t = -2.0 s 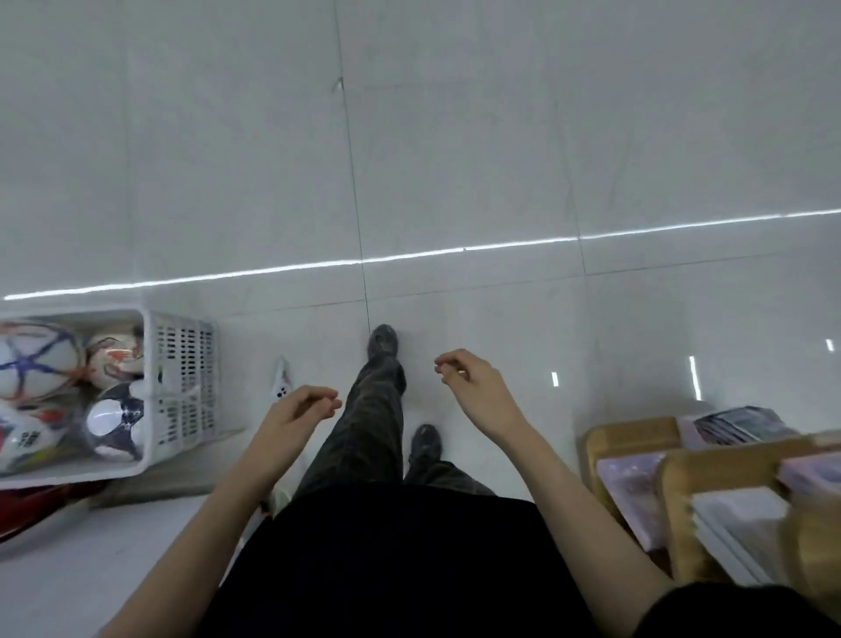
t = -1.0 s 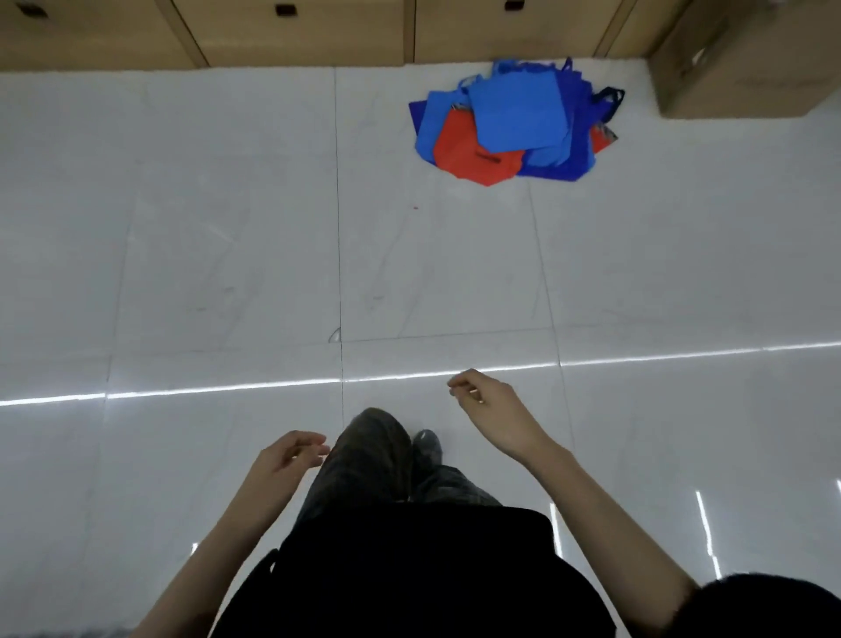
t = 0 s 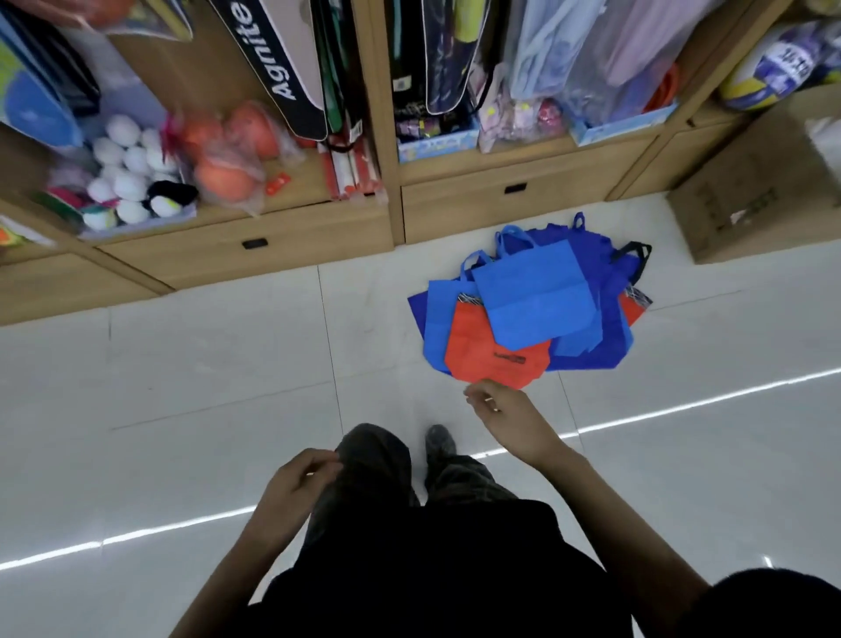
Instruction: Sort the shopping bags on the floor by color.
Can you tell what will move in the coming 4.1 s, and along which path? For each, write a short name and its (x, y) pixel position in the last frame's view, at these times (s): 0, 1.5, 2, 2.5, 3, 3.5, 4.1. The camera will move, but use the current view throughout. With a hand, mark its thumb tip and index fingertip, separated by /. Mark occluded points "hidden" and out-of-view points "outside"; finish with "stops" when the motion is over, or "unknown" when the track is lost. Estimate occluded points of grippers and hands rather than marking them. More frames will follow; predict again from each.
light blue tote bag: (534, 293) (534, 293) (535, 307) (524, 353) (535, 426) stops
red printed tote bag: (489, 353) (489, 353) (489, 353) (489, 353) (489, 353) (483, 336) (459, 389)
left hand: (337, 466)/(345, 466) (486, 281)/(482, 278) (501, 285)/(507, 264) (475, 343)/(496, 339) (459, 343)/(492, 343) (458, 332)/(482, 339) (462, 368)/(485, 373)
right hand: (473, 402)/(464, 401) (509, 335)/(514, 341) (512, 355)/(511, 356) (488, 362)/(494, 366) (504, 402)/(517, 412) (506, 374)/(508, 386) (449, 438)/(445, 456)

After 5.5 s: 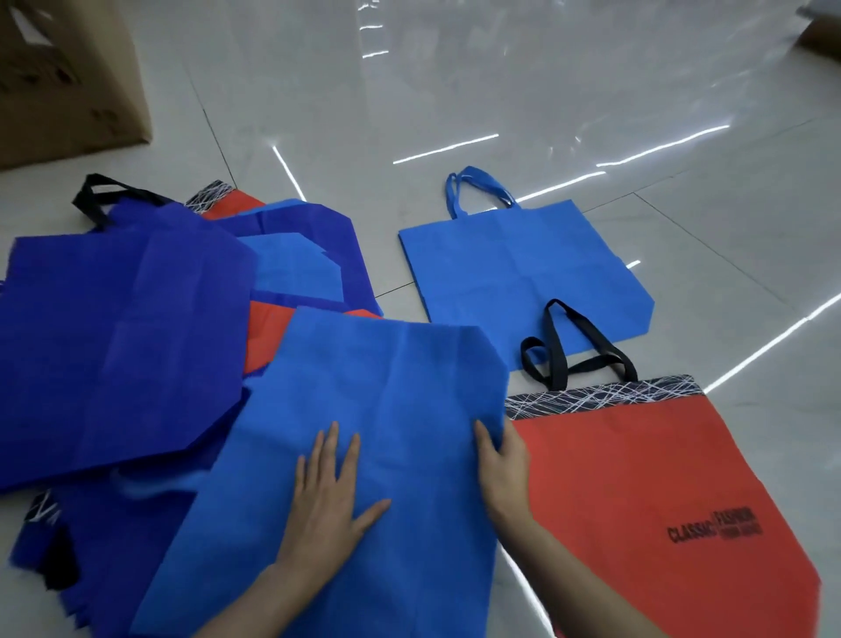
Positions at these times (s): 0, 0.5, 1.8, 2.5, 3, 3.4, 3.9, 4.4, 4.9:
light blue tote bag: (348, 474) (493, 334) (532, 279) stops
stack of dark blue tote bags: (118, 349) (118, 349) (186, 494) (221, 572) (277, 584) (315, 541) (505, 541) outside outside
left hand: (386, 481)/(350, 456) (406, 469)/(370, 406) (241, 496)/(226, 521) (322, 570)/(289, 503) (170, 494)/(99, 514) (215, 471)/(137, 468) (387, 405)/(350, 408) (673, 473)/(664, 443) (740, 530)/(760, 515)
right hand: (478, 423)/(471, 415) (593, 346)/(613, 354) (358, 441)/(381, 417) (368, 438)/(374, 454) (379, 415)/(390, 420) (431, 396)/(424, 395) (627, 437)/(622, 431) outside outside

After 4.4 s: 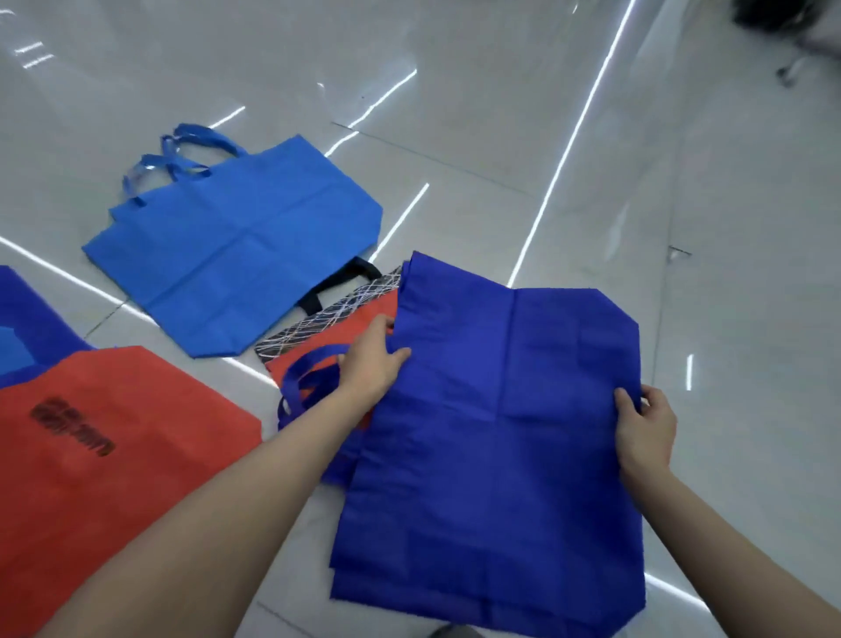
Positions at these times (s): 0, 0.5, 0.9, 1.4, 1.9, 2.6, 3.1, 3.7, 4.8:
stack of dark blue tote bags: (499, 447) (573, 488) (601, 486) (607, 491) (682, 491) (674, 479) (487, 401) stops
red printed tote bag: (105, 460) (105, 460) (105, 460) (105, 460) (105, 460) (105, 460) (105, 460) (56, 543) (192, 407)
left hand: (407, 346)/(396, 327) (456, 360)/(465, 341) (400, 415)/(373, 382) (377, 396)/(362, 367) (428, 395)/(415, 378) (431, 444)/(409, 425) (365, 436)/(354, 410) (123, 583)/(50, 555) outside
right hand: (624, 389)/(621, 387) (512, 452)/(525, 407) (488, 441)/(507, 396) (435, 458)/(469, 407) (557, 423)/(597, 396) (516, 486)/(518, 441) (433, 432)/(428, 412) (179, 417)/(216, 412) (284, 367)/(274, 377)

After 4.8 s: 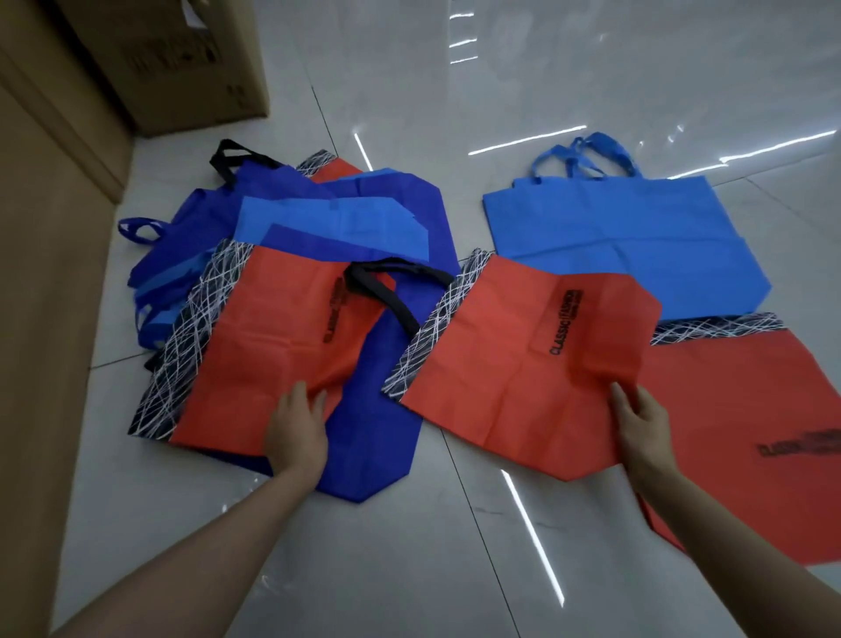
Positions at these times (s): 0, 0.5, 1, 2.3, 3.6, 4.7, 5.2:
red printed tote bag: (526, 362) (512, 450) (524, 465) (651, 454) hidden hidden hidden
red printed tote bag: (263, 349) (449, 331) (561, 371) (785, 467) stops
stack of dark blue tote bags: (361, 421) (361, 421) (361, 421) (361, 421) (265, 350) (366, 324) (379, 327)
light blue tote bag: hidden hidden hidden hidden (430, 336) (658, 267) (612, 258)
left hand: (319, 389)/(308, 393) (493, 402)/(476, 383) (568, 478)/(539, 412) (581, 458)/(569, 433) (349, 369)/(334, 354) (428, 360)/(425, 330) (453, 376)/(431, 342)
right hand: (610, 382)/(598, 384) (561, 388)/(550, 379) (651, 412)/(647, 392) (689, 487)/(688, 465) (524, 377)/(527, 353) (683, 344)/(679, 336) (554, 353)/(552, 375)

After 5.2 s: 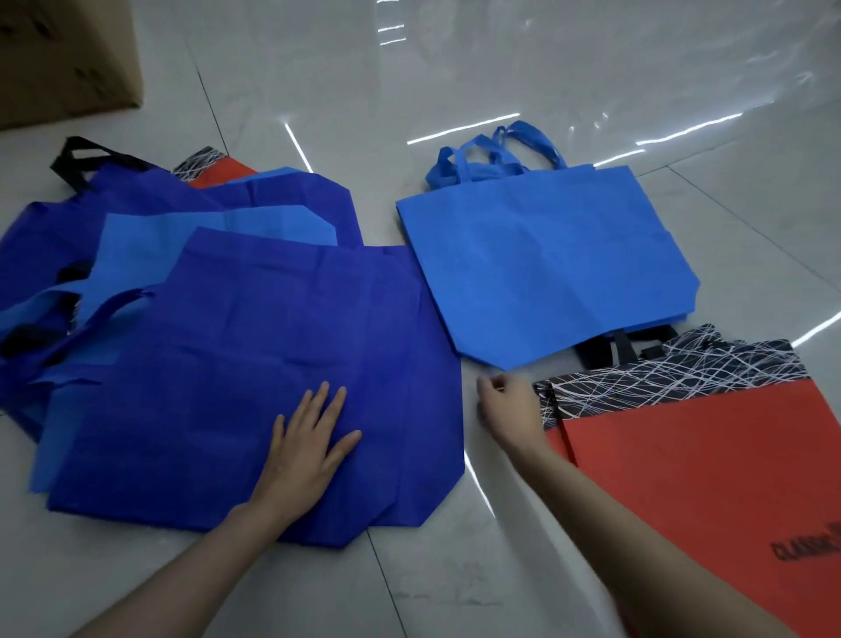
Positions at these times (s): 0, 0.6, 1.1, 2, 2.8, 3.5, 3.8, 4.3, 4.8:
stack of dark blue tote bags: (256, 381) (232, 454) (416, 511) outside outside outside stops
light blue tote bag: (164, 250) (164, 250) (164, 250) (164, 250) (164, 250) (164, 250) (164, 250) (194, 354) (423, 236)
left hand: (362, 428)/(339, 381) (361, 520)/(370, 456) (299, 425)/(259, 428) outside outside (520, 472)/(509, 442) (261, 375)/(257, 354) (254, 393)/(220, 353) (338, 360)/(334, 318)
right hand: (482, 382)/(481, 409) (379, 437)/(373, 430) (551, 454)/(543, 465) outside outside (646, 529)/(620, 497) (383, 396)/(386, 378) (338, 372)/(335, 378) (536, 325)/(526, 313)

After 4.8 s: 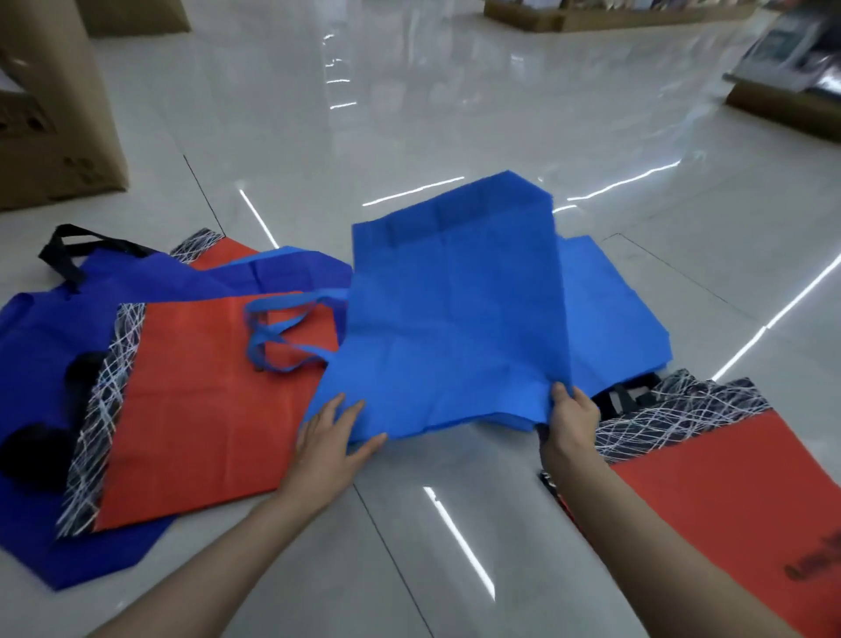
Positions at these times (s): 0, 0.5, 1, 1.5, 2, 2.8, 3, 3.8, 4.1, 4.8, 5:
light blue tote bag: (453, 316) (539, 326) (523, 321) stops
red printed tote bag: (197, 408) (220, 405) (296, 451) (414, 447) (616, 515) (700, 519) stops
stack of dark blue tote bags: (118, 289) (118, 289) (118, 289) (118, 289) (118, 289) (118, 289) (118, 289) (171, 404) (218, 426) (209, 531) (211, 522)
left hand: (386, 439)/(362, 393) (373, 430)/(320, 388) (393, 536)/(385, 529) (336, 457)/(287, 482) (524, 497)/(501, 475) (475, 495)/(474, 463) (378, 477)/(368, 436) (239, 410)/(225, 430) (307, 448)/(295, 458) (327, 487)/(316, 474) (331, 525)/(309, 479)
right hand: (553, 385)/(544, 376) (595, 393)/(593, 386) (411, 437)/(418, 451) (540, 467)/(528, 454) (825, 607)/(823, 591) (648, 531)/(643, 521) (518, 491)/(510, 485) (377, 437)/(378, 426) (381, 477)/(376, 439) (387, 506)/(378, 512) (397, 499)/(385, 498)

